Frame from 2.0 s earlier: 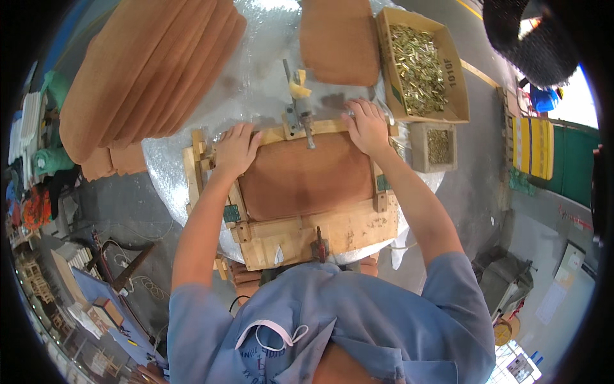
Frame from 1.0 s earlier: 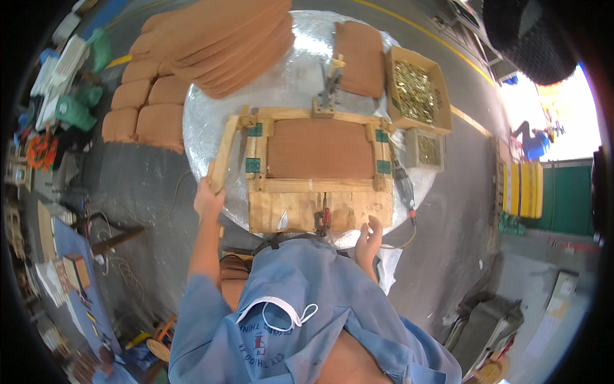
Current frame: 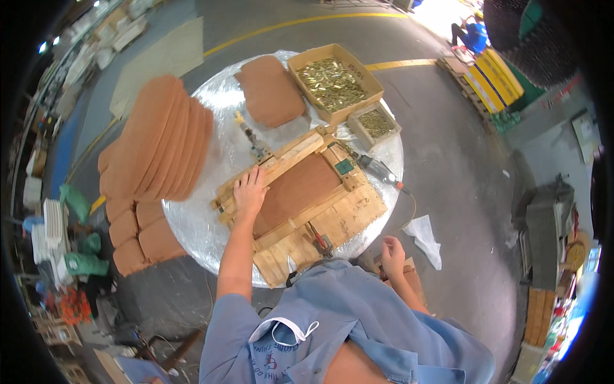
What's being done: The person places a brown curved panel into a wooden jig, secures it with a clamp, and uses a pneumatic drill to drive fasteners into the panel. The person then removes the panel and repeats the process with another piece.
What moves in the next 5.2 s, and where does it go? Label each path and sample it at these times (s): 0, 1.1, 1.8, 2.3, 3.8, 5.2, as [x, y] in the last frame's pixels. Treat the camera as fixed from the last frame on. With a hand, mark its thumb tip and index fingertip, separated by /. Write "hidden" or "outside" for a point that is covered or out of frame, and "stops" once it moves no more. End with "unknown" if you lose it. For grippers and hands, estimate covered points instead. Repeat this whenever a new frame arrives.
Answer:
left hand: [265, 189]/[258, 168] [267, 184]/[262, 168] [268, 185]/[255, 171] [271, 181]/[260, 170] [273, 185]/[263, 177] [248, 241]/[234, 237]
right hand: [384, 244]/[384, 239] [385, 263]/[386, 262] [386, 264]/[386, 263] [386, 261]/[386, 259] [237, 112]/[241, 109] [351, 170]/[362, 163]

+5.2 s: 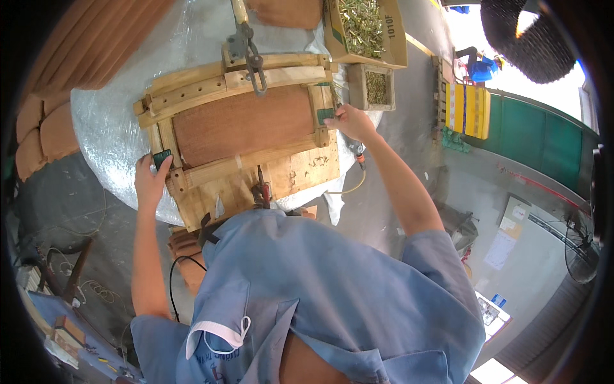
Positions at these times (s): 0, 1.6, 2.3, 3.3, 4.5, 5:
handful of small brass clips: hidden [263, 209] [270, 212] [302, 187] hidden [301, 188]
left hand: [171, 162]/[152, 150] [274, 207]/[271, 201] [280, 202]/[275, 199] [295, 172]/[301, 173] [313, 141]/[320, 138] [294, 174]/[300, 172]
right hand: [327, 122]/[339, 118] [287, 166]/[291, 164] [320, 108]/[317, 104] [330, 131]/[331, 128] [338, 112]/[341, 111] [334, 131]/[331, 133]

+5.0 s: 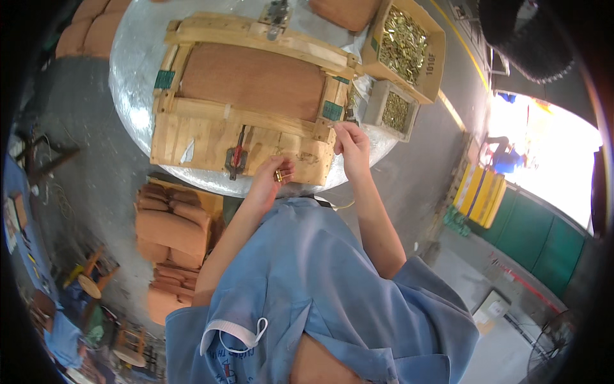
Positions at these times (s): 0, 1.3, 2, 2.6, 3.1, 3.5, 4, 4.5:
handful of small brass clips: [280, 176] [265, 166] [257, 139] [207, 113] hidden hidden hidden hidden
left hand: [279, 158]/[287, 160] [264, 147]/[275, 154] [238, 107]/[263, 109] [182, 85]/[204, 87] [179, 76]/[171, 66] [182, 79]/[175, 70] stops
right hand: [337, 127]/[333, 129] [323, 89]/[326, 83] [260, 148]/[263, 131] [214, 104]/[217, 103] [210, 57]/[218, 59] [203, 62]/[210, 62] [205, 62]/[211, 69] [207, 59]/[214, 67]

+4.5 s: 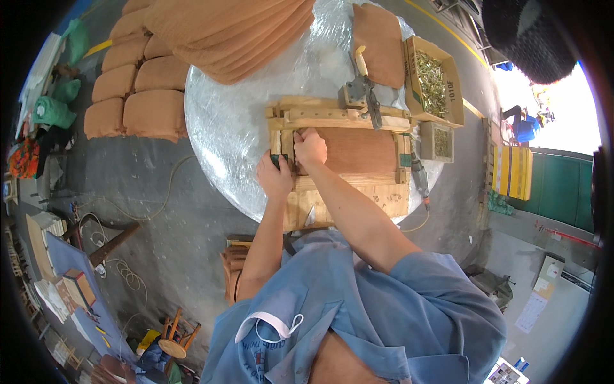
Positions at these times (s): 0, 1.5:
left hand: [282, 158]/[271, 150] [270, 211]/[256, 211]
right hand: [296, 135]/[302, 141] [415, 167]/[402, 164]

